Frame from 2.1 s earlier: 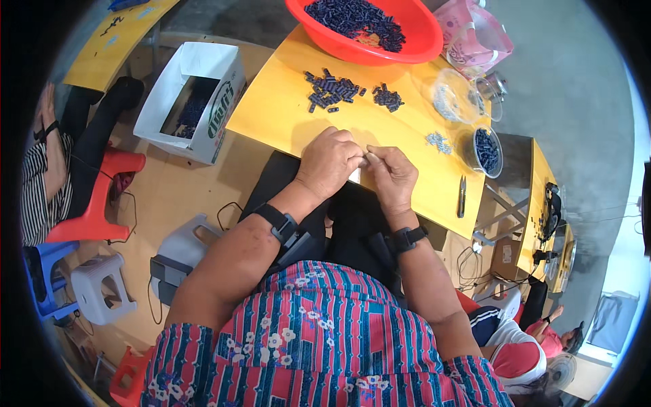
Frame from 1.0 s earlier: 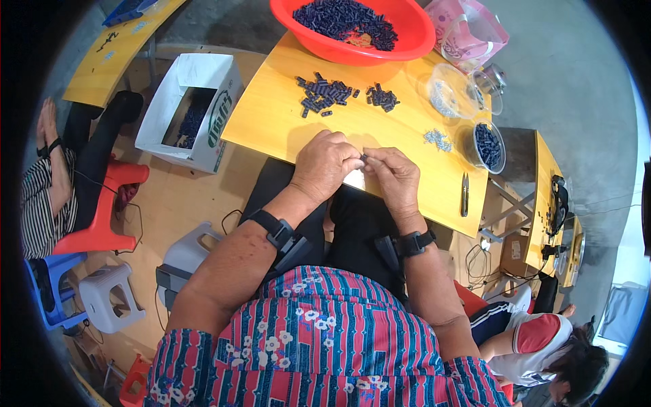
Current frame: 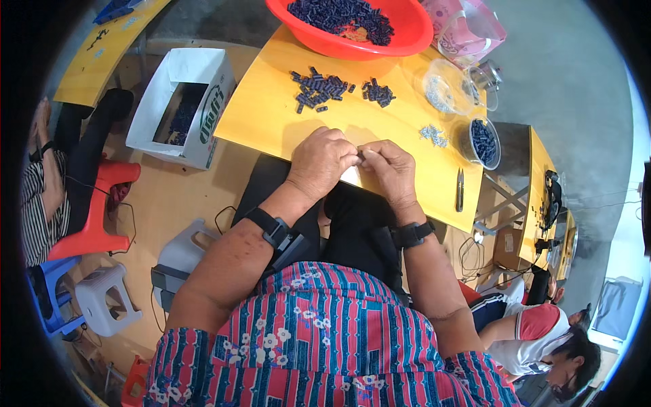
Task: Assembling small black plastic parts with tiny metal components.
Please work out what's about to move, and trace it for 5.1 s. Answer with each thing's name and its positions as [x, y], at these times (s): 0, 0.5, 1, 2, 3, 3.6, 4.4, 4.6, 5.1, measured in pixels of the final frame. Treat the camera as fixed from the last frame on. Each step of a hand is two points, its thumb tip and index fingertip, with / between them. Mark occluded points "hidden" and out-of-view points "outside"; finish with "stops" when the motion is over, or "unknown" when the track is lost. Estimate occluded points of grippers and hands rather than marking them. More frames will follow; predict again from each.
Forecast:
small black plastic assembly: [360, 156] hidden hidden hidden [367, 186] [484, 134] hidden hidden hidden
small black plastic housing: [321, 109] [321, 109] [321, 109] [321, 109] [321, 109] [321, 109] [321, 109] [323, 109] [332, 123]
left hand: [352, 161]/[348, 157] [352, 165]/[351, 160] [350, 162]/[347, 143] [348, 172]/[346, 158] [364, 192]/[361, 196] [344, 183]/[350, 183] [328, 171]/[333, 168] [322, 168]/[326, 164] [320, 163]/[325, 157]
right hand: [366, 153]/[362, 152] [353, 126]/[345, 114] [307, 152]/[310, 124] [302, 173]/[307, 131] [364, 202]/[368, 184] [478, 141]/[485, 135] [358, 133]/[353, 123] [332, 120]/[327, 113] [339, 128]/[338, 120]

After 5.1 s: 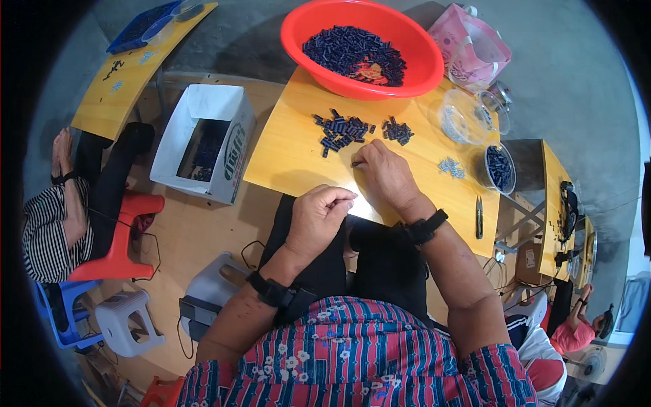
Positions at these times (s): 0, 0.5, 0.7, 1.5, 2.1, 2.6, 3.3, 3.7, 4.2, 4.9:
small black plastic housing: [356, 164] [379, 202] [385, 212] [393, 220] [391, 204] [390, 205] [393, 204] stops
left hand: [347, 204]/[352, 198] [369, 210]/[370, 200] [377, 215]/[377, 205] [379, 225]/[380, 221] [379, 211]/[380, 205] [380, 211]/[379, 205] stops
right hand: [362, 168]/[361, 160] [380, 207]/[380, 203] [382, 215]/[383, 211] [393, 222]/[392, 214] [444, 177]/[439, 174] [427, 194]/[429, 187] [400, 199]/[401, 184] [399, 202]/[398, 186] [388, 211]/[391, 203] [397, 200]/[394, 190]

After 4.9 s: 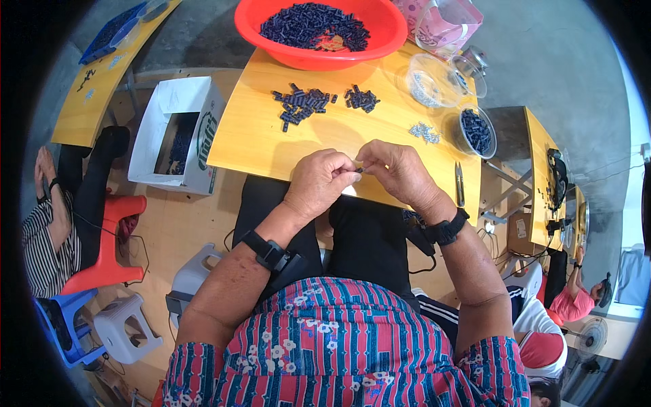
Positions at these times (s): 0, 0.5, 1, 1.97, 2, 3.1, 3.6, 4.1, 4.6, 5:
small black plastic housing: [359, 170] [359, 171] [360, 172] [358, 168] [358, 169] [353, 171] [357, 174] [361, 178] [346, 157] [348, 170]
small black plastic insert: hidden hidden hidden hidden hidden hidden hidden [348, 106] [359, 153] [356, 174]
left hand: [352, 179]/[347, 175] [352, 179]/[347, 175] [353, 180]/[347, 175] [353, 176]/[349, 175] [353, 176]/[349, 175] [350, 178]/[346, 175] [355, 182]/[349, 177] [356, 186]/[349, 180] [344, 165]/[341, 163] [344, 178]/[345, 180]
right hand: [366, 170]/[360, 160] [367, 172]/[362, 169] [365, 168]/[363, 161] [364, 180]/[361, 169] [364, 180]/[361, 169] [359, 175]/[359, 169] [366, 125]/[363, 118] [350, 110]/[353, 113] [363, 158]/[365, 150] [358, 183]/[359, 172]

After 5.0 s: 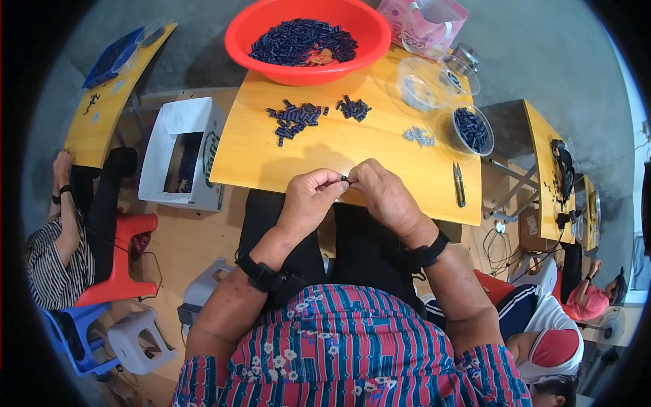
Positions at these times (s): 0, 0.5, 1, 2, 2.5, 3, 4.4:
small black plastic insert: [351, 182] [353, 184] [356, 175] [357, 172] [359, 171] hidden hidden
left hand: [341, 186]/[342, 188] [350, 192]/[352, 193] [348, 185]/[346, 181] [350, 187]/[346, 182] [355, 187]/[346, 185] [353, 187]/[346, 186] [348, 192]/[347, 184]
right hand: [354, 190]/[354, 180] [356, 188]/[354, 183] [360, 178]/[353, 174] [361, 172]/[354, 169] [362, 175]/[358, 169] [364, 180]/[357, 170] [325, 156]/[322, 136]

